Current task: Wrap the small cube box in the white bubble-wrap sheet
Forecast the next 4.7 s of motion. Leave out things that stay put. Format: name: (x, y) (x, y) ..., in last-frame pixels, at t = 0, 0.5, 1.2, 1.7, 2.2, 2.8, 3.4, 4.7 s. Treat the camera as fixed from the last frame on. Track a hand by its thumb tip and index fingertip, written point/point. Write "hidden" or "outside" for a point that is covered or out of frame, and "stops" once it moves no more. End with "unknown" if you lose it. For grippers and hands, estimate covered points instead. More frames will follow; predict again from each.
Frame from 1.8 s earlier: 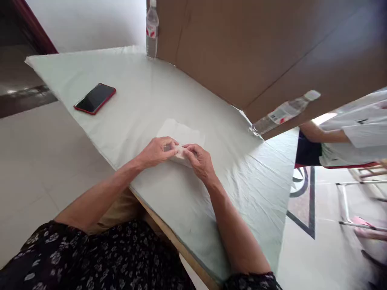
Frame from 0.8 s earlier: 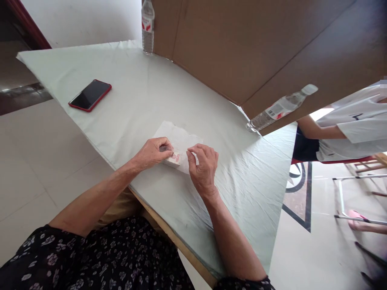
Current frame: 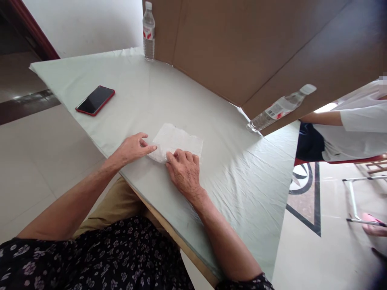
white bubble-wrap sheet: (177, 146) (177, 147) (182, 145) (185, 148) (188, 152) (186, 150) (182, 147) (180, 146)
left hand: (157, 147)/(150, 138) (157, 151)/(147, 150) (164, 153)/(157, 151) (170, 150)/(166, 148) (173, 154)/(175, 155) (174, 157)/(173, 158) (175, 158)/(175, 160) (175, 158)/(177, 158)
right hand: (170, 161)/(167, 155) (170, 161)/(168, 155) (170, 160)/(168, 155) (168, 163)/(170, 159) (196, 164)/(196, 159) (187, 160)/(201, 146) (181, 151)/(194, 142) (190, 145)/(195, 142)

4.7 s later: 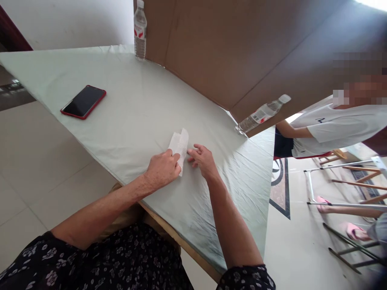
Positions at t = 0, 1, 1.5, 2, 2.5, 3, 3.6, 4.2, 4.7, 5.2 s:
small cream cube box with red print: hidden hidden (175, 170) (175, 165) (175, 161) (173, 162) (174, 163) (173, 160) (173, 157) (176, 155)
white bubble-wrap sheet: (179, 150) (182, 157) (175, 169) (176, 163) (176, 155) (174, 157) (174, 160) (173, 157) stops
left hand: (175, 163)/(176, 161) (172, 162)/(172, 153) (167, 172)/(175, 157) (175, 158)/(169, 162) (176, 158)/(175, 141) (175, 158)/(174, 139) (176, 158)/(176, 142) (175, 154)/(177, 143) (171, 155)/(175, 142) (170, 151)/(170, 134)
right hand: (188, 149)/(191, 144) (182, 153)/(180, 154) (176, 177)/(173, 166) (181, 157)/(178, 158) (181, 156)/(179, 148) (180, 153)/(176, 151) (178, 148)/(176, 148) (178, 155)/(175, 154) (174, 163)/(169, 161) (175, 161)/(182, 143)

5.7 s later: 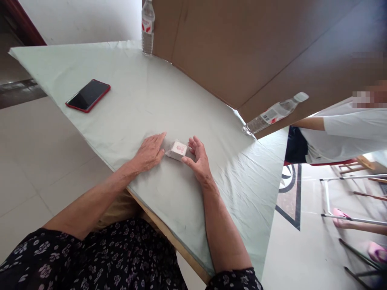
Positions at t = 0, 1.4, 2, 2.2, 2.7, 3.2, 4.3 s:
small cream cube box with red print: (178, 151) (178, 151) (176, 154) (176, 155) (176, 157) (177, 157) (173, 159)
white bubble-wrap sheet: (177, 151) (177, 151) (176, 154) (175, 155) (175, 157) (178, 157) (183, 145)
left hand: (162, 150)/(166, 134) (123, 148)/(121, 137) (169, 160)/(179, 135) (167, 160)/(180, 137) (167, 161)/(182, 139) (174, 162)/(181, 138) (179, 154)/(182, 144)
right hand: (181, 158)/(191, 137) (207, 149)/(205, 145) (174, 162)/(183, 142) (178, 161)/(184, 147) (178, 154)/(175, 155) (185, 149)/(181, 151) (203, 111)/(199, 114)

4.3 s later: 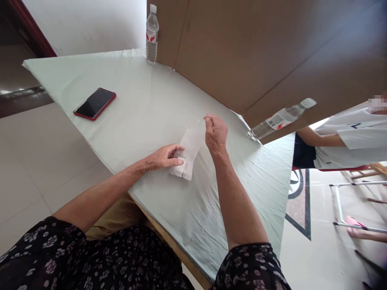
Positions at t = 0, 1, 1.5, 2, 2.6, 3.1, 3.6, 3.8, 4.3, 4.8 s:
small cream cube box with red print: (178, 167) (184, 166) (183, 160) (183, 160) (183, 160) (195, 161) (215, 173) (225, 178) (225, 178) (205, 164)
white bubble-wrap sheet: (187, 153) (189, 155) (188, 150) (187, 149) (184, 159) stops
left hand: (184, 163)/(186, 151) (181, 160)/(177, 153) (160, 143)/(161, 139) (181, 153)/(179, 142) (165, 165)/(160, 162) (171, 181)/(176, 155) (174, 170)/(179, 153) (173, 176)/(179, 154) (171, 173)/(175, 151) (168, 176)/(175, 150)
right hand: (208, 119)/(203, 122) (200, 151)/(199, 153) (212, 151)/(213, 147) (194, 151)/(191, 148) (181, 189)/(179, 191) (192, 166)/(196, 153) (205, 173)/(208, 160) (179, 177)/(185, 159) (209, 175)/(214, 162) (203, 171)/(208, 160)

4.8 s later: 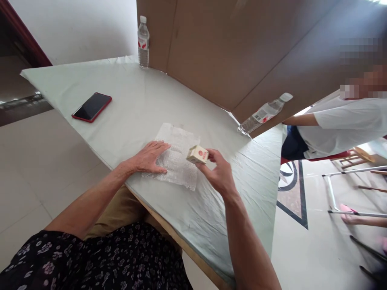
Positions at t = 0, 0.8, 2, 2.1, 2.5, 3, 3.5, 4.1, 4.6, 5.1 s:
small cream cube box with red print: (198, 155) (176, 156) (177, 155) (177, 155) (177, 156) (176, 159) (176, 161) (171, 159) hidden hidden
white bubble-wrap sheet: (176, 155) (176, 155) (179, 147) (179, 147) (178, 146) (179, 149) stops
left hand: (166, 171)/(171, 147) (166, 173)/(172, 147) (168, 157)/(167, 158) (167, 157)/(168, 157) (173, 156)/(171, 157) (174, 155)/(170, 157) (173, 155)/(171, 157) (160, 156)/(159, 142) (158, 155)/(152, 140) (161, 156)/(152, 155)
right hand: (197, 162)/(201, 153) (177, 164)/(178, 151) (183, 165)/(186, 156) (185, 159)/(187, 161) (183, 156)/(185, 161) (184, 157)/(186, 161) (191, 154)/(190, 155) (174, 165)/(173, 163) (173, 165)/(170, 159) (173, 164)/(169, 159)

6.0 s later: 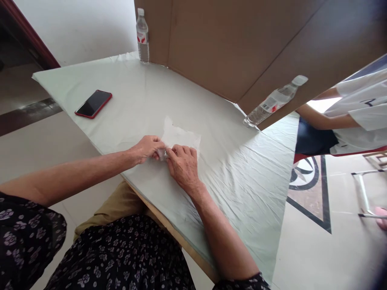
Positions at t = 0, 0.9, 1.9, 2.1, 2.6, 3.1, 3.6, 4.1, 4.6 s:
white bubble-wrap sheet: (178, 142) (184, 147) (180, 144) (178, 141) (177, 139) (178, 142) (178, 142) (179, 141) (177, 152)
left hand: (166, 147)/(163, 146) (170, 152)/(173, 154) (170, 155)/(176, 156) (169, 155)/(179, 145) (173, 152)/(170, 154) (172, 153)/(177, 151) (172, 153)/(177, 151) (172, 152)/(175, 150) (177, 153)/(175, 145)
right hand: (170, 156)/(166, 152) (197, 161)/(206, 154) (178, 147)/(193, 135) (176, 148)/(186, 136) (180, 157)/(174, 138) (188, 142)/(189, 133) (177, 136)/(181, 136) (175, 136)/(178, 136) (177, 153)/(173, 151)

